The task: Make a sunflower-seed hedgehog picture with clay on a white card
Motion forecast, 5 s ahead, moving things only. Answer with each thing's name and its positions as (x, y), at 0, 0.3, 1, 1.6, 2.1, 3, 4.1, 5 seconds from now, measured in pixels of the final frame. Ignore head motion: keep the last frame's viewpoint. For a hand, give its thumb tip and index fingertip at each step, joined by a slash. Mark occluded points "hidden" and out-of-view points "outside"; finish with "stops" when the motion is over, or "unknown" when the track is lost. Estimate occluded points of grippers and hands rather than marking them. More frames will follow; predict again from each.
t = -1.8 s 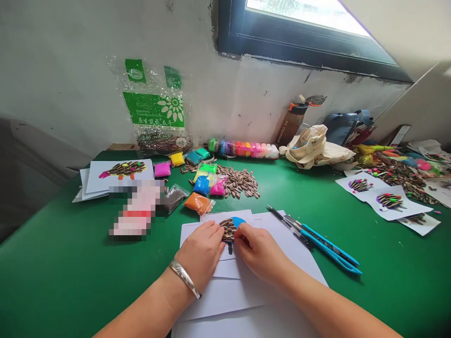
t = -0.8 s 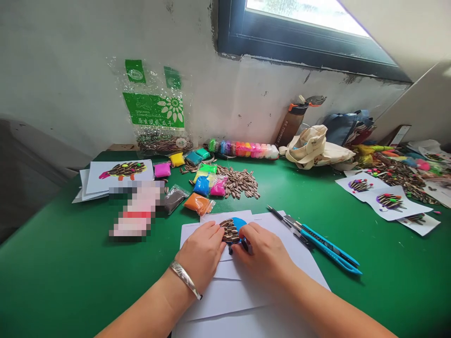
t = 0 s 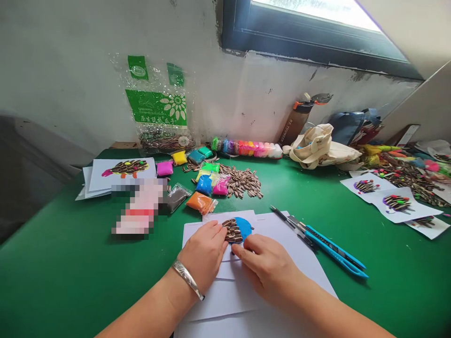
right hand: (247, 258)/(234, 253) (246, 257)/(233, 250) (254, 245)/(245, 250) (246, 244)/(238, 247) (254, 244)/(246, 248) (242, 250)/(244, 258) (246, 235)/(248, 245) (247, 237)/(249, 246)

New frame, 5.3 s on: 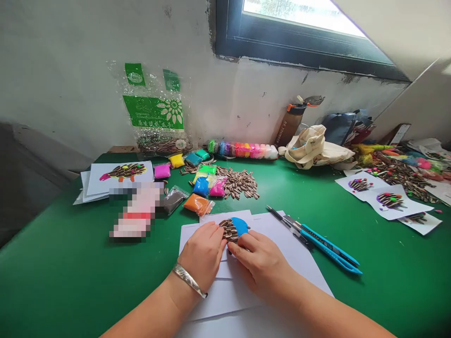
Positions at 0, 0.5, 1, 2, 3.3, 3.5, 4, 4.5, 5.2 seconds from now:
left hand: (222, 238)/(226, 233) (221, 238)/(226, 235) (222, 238)/(227, 232) (220, 236)/(225, 230) (224, 241)/(226, 223) (224, 240)/(225, 219) (213, 226)/(219, 214) (206, 230)/(221, 219) (207, 231)/(221, 220)
right hand: (240, 256)/(227, 248) (241, 256)/(230, 251) (252, 243)/(248, 250) (257, 221)/(250, 223) (237, 196)/(235, 199) (237, 197)/(235, 201) (241, 205)/(235, 205) (243, 200)/(236, 200) (243, 212)/(238, 217)

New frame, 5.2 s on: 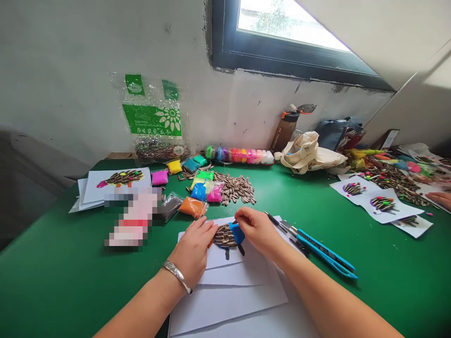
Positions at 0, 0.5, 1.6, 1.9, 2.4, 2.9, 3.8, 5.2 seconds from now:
striped sunflower seed: hidden hidden hidden hidden hidden hidden (240, 206) (237, 227)
right hand: (240, 218)/(236, 224) (238, 219)/(234, 224) (241, 221)/(237, 227) (240, 224)/(236, 229) (241, 203)/(236, 205) (238, 201)/(235, 206) (241, 202)/(239, 206) (242, 224)/(241, 228)

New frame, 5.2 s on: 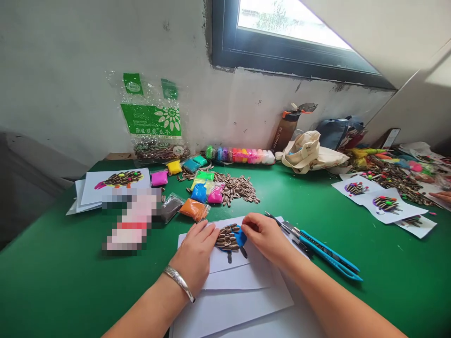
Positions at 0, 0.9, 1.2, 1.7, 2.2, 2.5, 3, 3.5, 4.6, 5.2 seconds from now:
striped sunflower seed: hidden hidden hidden (246, 202) (252, 219) (242, 228) (237, 230) (237, 231) stops
left hand: (203, 245)/(220, 230) (202, 246)/(219, 230) (203, 246)/(220, 230) (204, 246)/(220, 232) (204, 245)/(219, 230) (204, 245)/(219, 229) (219, 242)/(224, 229) stops
right hand: (243, 225)/(242, 229) (251, 208)/(245, 209) (242, 194)/(238, 199) (259, 211)/(244, 207) (267, 227)/(261, 232) (246, 224)/(243, 227) (245, 230)/(241, 235) (244, 228)/(241, 234) (242, 233)/(241, 242) (247, 232)/(245, 241)

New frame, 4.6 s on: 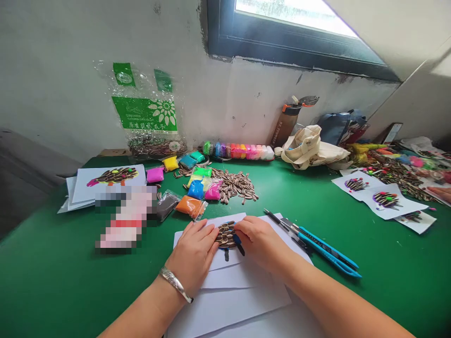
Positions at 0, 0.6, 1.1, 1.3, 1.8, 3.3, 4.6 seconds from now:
right hand: (240, 230)/(238, 240) (245, 229)/(242, 238) (250, 210)/(244, 213) (248, 204)/(245, 208) (242, 206)/(238, 208) (244, 232)/(240, 239) (246, 230)/(242, 237)

